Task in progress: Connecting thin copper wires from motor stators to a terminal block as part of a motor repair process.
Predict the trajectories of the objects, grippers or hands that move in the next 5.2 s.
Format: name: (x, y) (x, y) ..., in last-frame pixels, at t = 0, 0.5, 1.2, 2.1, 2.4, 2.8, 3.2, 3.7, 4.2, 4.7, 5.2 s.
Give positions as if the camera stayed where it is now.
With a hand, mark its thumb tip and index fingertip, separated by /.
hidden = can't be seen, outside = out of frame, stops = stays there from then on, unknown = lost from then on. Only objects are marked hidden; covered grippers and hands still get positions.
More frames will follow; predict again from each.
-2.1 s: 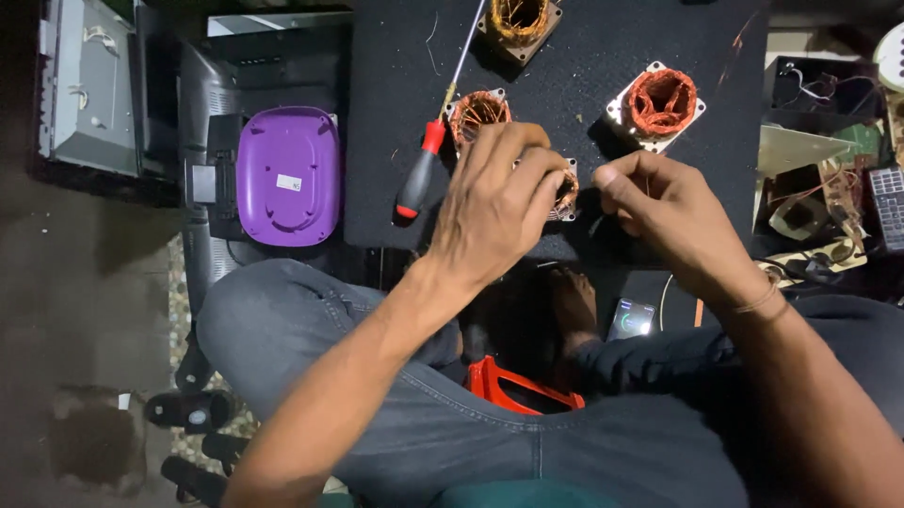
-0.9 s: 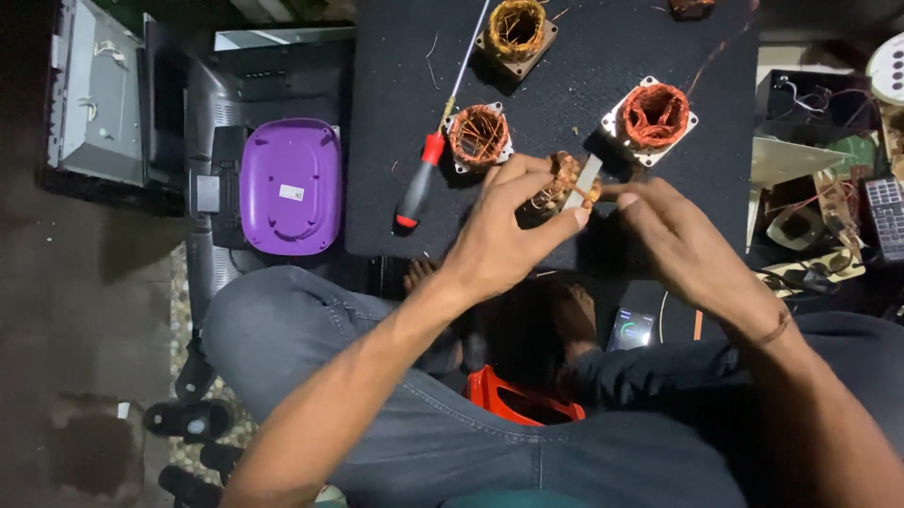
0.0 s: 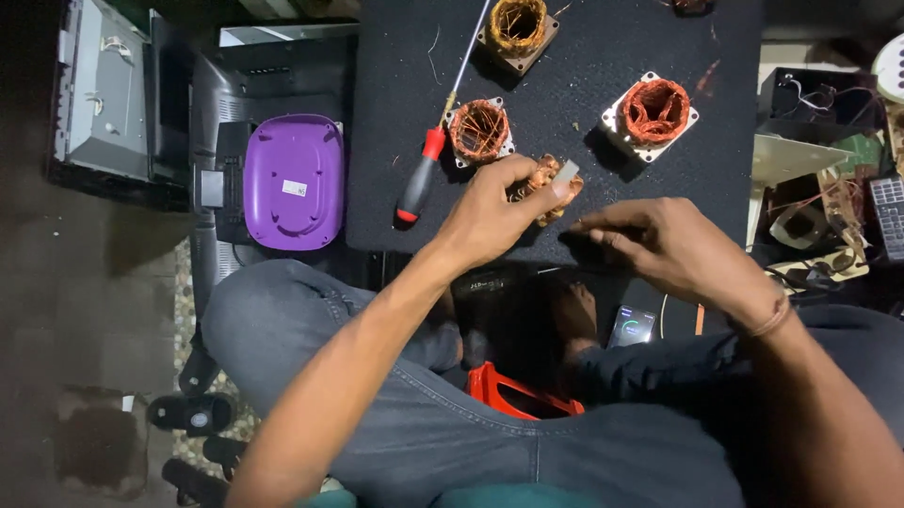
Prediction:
small copper-wound stator with grey core and blue lead: (557, 188) (553, 185) (539, 196) (539, 206) (533, 196) (530, 191) (504, 198) (504, 198) (502, 191) (538, 196) (547, 191)
thin copper wire strand: (576, 219) (566, 211) (550, 198) (550, 199) (549, 188) (488, 148) (523, 193) (320, 191) (67, 190) (188, 116) (271, 65)
left hand: (568, 187)/(542, 202) (563, 186)/(530, 187) (533, 166)/(523, 206) (522, 184)/(531, 193) (497, 144)/(504, 155) (433, 80)/(442, 87) (235, 24)/outside (138, 33)/(144, 47) outside (179, 101)/(198, 106) (238, 143)/(253, 143)
right hand: (590, 229)/(573, 223) (568, 219)/(549, 211) (569, 224)/(557, 219) (550, 201)/(564, 216) (569, 202)/(569, 194) (586, 199)/(578, 180) (581, 188)/(575, 169) (570, 233)/(568, 208) (567, 187)/(487, 140) (558, 183)/(539, 151) (568, 195)/(572, 161)

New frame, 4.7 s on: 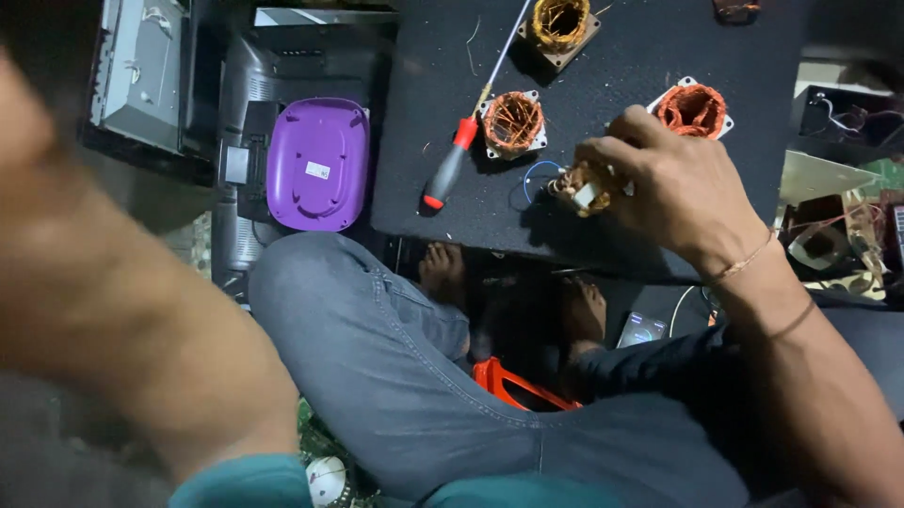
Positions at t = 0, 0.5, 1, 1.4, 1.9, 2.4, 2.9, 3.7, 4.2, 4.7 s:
small copper-wound stator with grey core and blue lead: (588, 189) (590, 187) (591, 186) (591, 187) (606, 175) (601, 170) (578, 148) (585, 173) (563, 181) (550, 193)
thin copper wire strand: (252, 83) (331, 40) (389, 8) (390, 104) (390, 201) hidden hidden (601, 163) (567, 147) (552, 152)
left hand: (239, 69)/(256, 75) (286, 117)/(299, 118) (299, 105)/(306, 106) (496, 158)/(486, 133) (601, 186)/(587, 156) (594, 203)/(584, 146) (564, 171)/(561, 115) (570, 197)/(582, 129) (553, 194)/(564, 120) (536, 123)/(521, 128)
right hand: (594, 182)/(578, 149) (600, 196)/(607, 162) (604, 187)/(626, 163) (606, 192)/(622, 158) (598, 192)/(608, 164) (608, 188)/(602, 158) (628, 195)/(631, 191) (612, 144)/(617, 161) (571, 123)/(581, 143) (557, 140)/(573, 156)

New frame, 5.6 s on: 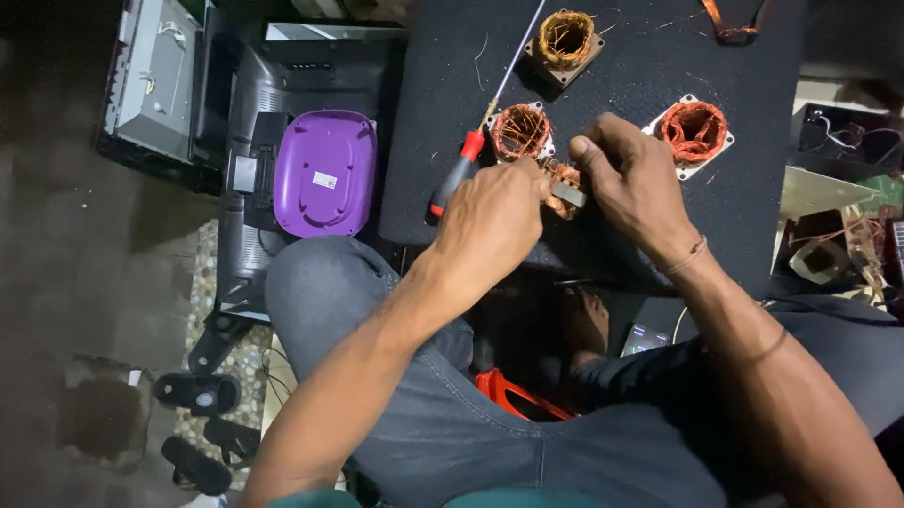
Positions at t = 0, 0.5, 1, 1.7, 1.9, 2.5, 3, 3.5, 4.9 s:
small copper-wound stator with grey core and blue lead: (564, 190) (570, 196) (563, 190) (565, 195) (568, 193) (571, 197) (567, 200) (566, 198) (578, 206)
thin copper wire strand: (559, 169) (571, 177) (562, 190) (565, 193) (567, 190) (569, 195) (565, 197) (561, 199) hidden
left hand: (543, 186)/(538, 203) (553, 192)/(555, 210) (546, 213)/(548, 234) (557, 225)/(556, 237) (559, 218)/(563, 236) (564, 219)/(573, 239) (563, 235)/(558, 243) (549, 233)/(546, 240) (559, 166)/(591, 132)
right hand: (576, 138)/(577, 158) (577, 145)/(578, 164) (578, 141)/(577, 159) (582, 148)/(578, 169) (580, 148)/(577, 170) (577, 155)/(575, 177) stops

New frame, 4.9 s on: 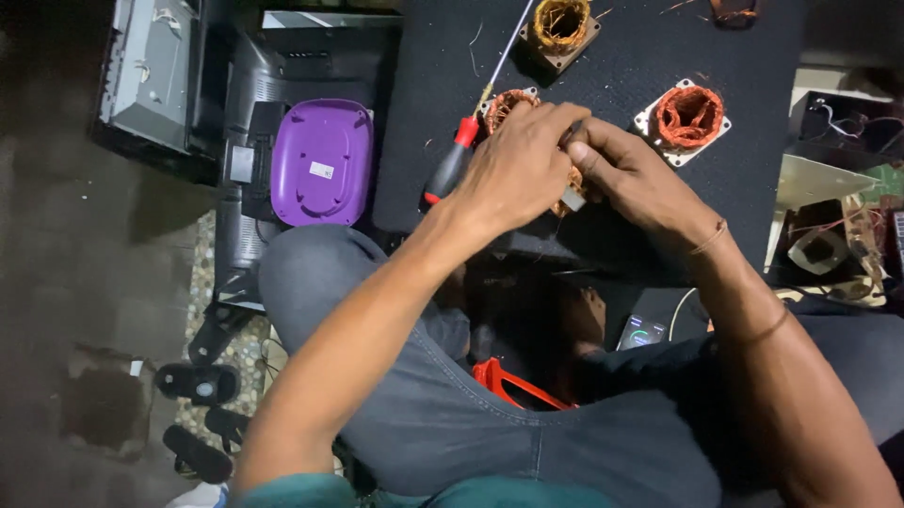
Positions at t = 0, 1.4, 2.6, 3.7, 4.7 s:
small copper-wound stator with grey core and blue lead: (571, 193) (590, 186) (582, 197) (563, 186) (563, 184)
thin copper wire strand: hidden (593, 153) (583, 159) (575, 101) (549, 160)
left hand: (551, 152)/(584, 117) (585, 150)/(567, 176) (579, 160)/(573, 178) (582, 67)/(582, 36) (548, 200)/(533, 171)
right hand: (568, 146)/(571, 171) (596, 121)/(591, 142) (594, 125)/(584, 147) (583, 133)/(582, 159) (574, 127)/(591, 154)

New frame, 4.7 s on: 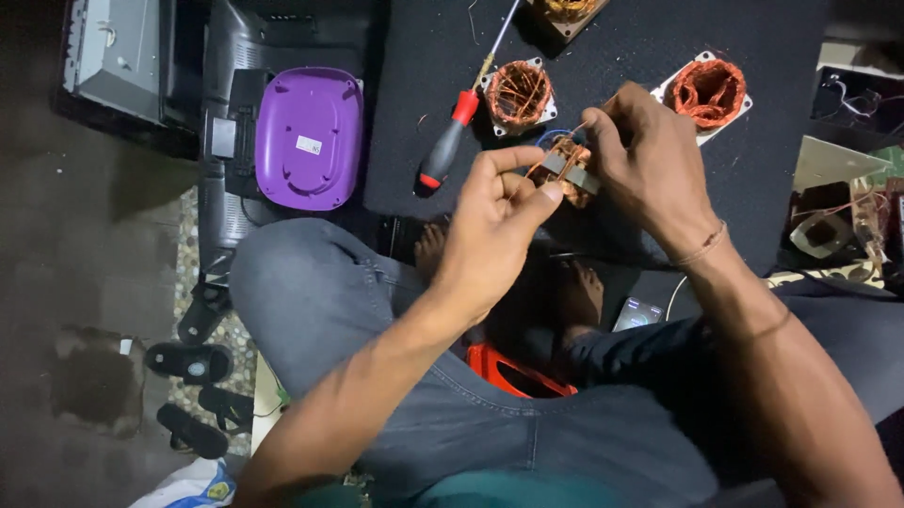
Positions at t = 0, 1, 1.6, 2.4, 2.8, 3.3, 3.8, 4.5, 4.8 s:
small copper-wound stator with grey core and blue lead: (569, 171) (571, 175) (577, 174) (598, 172) (599, 172) (589, 170) (586, 174) (607, 168) (612, 170)
thin copper wire strand: (557, 145) (605, 213) (605, 146) (603, 165) (608, 173) (595, 178) (552, 192) (593, 142) (603, 145)
left hand: (556, 190)/(539, 158) (552, 201)/(545, 211) (562, 198)/(570, 200) (587, 196)/(584, 203) (583, 200)/(581, 211) (566, 209)/(573, 213) (546, 191)/(543, 174) (590, 126)/(596, 137) (609, 138)/(606, 146)
right hand: (584, 108)/(601, 138) (594, 108)/(605, 140) (594, 114)/(611, 144) (613, 120)/(606, 127) (588, 219)/(601, 138) (575, 208)/(613, 153) (590, 199)/(609, 156) (622, 156)/(615, 134) (628, 148)/(626, 134)

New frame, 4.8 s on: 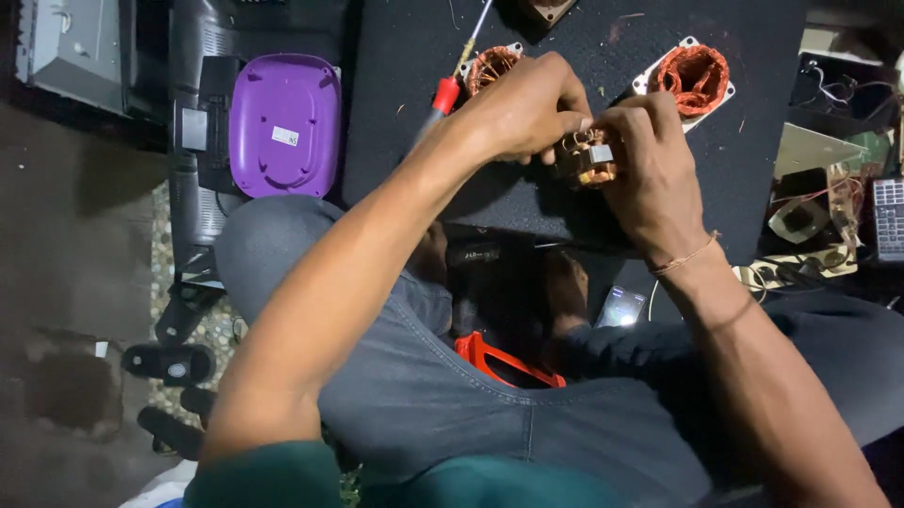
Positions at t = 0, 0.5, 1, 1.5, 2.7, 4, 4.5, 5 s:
small copper-wound stator with grey core and blue lead: (593, 155) (596, 154) (591, 144) (592, 144) (592, 144) (581, 157) (569, 175) (574, 181)
thin copper wire strand: (583, 130) (593, 127) (602, 173) (576, 223) (568, 131) (595, 140) (577, 143) (585, 141)
left hand: (590, 122)/(587, 131) (571, 109)/(590, 124) (578, 228)/(576, 224) (581, 196)/(568, 223) (563, 116)/(535, 140) (592, 97)/(584, 95) (610, 97)/(615, 77) (627, 118)/(632, 114)
right hand: (609, 132)/(607, 118) (621, 137)/(623, 119) (624, 146)/(618, 121) (604, 144)/(611, 124) (582, 144)/(601, 119) (598, 163)/(608, 131) (595, 186)/(572, 155) (597, 143)/(598, 142)

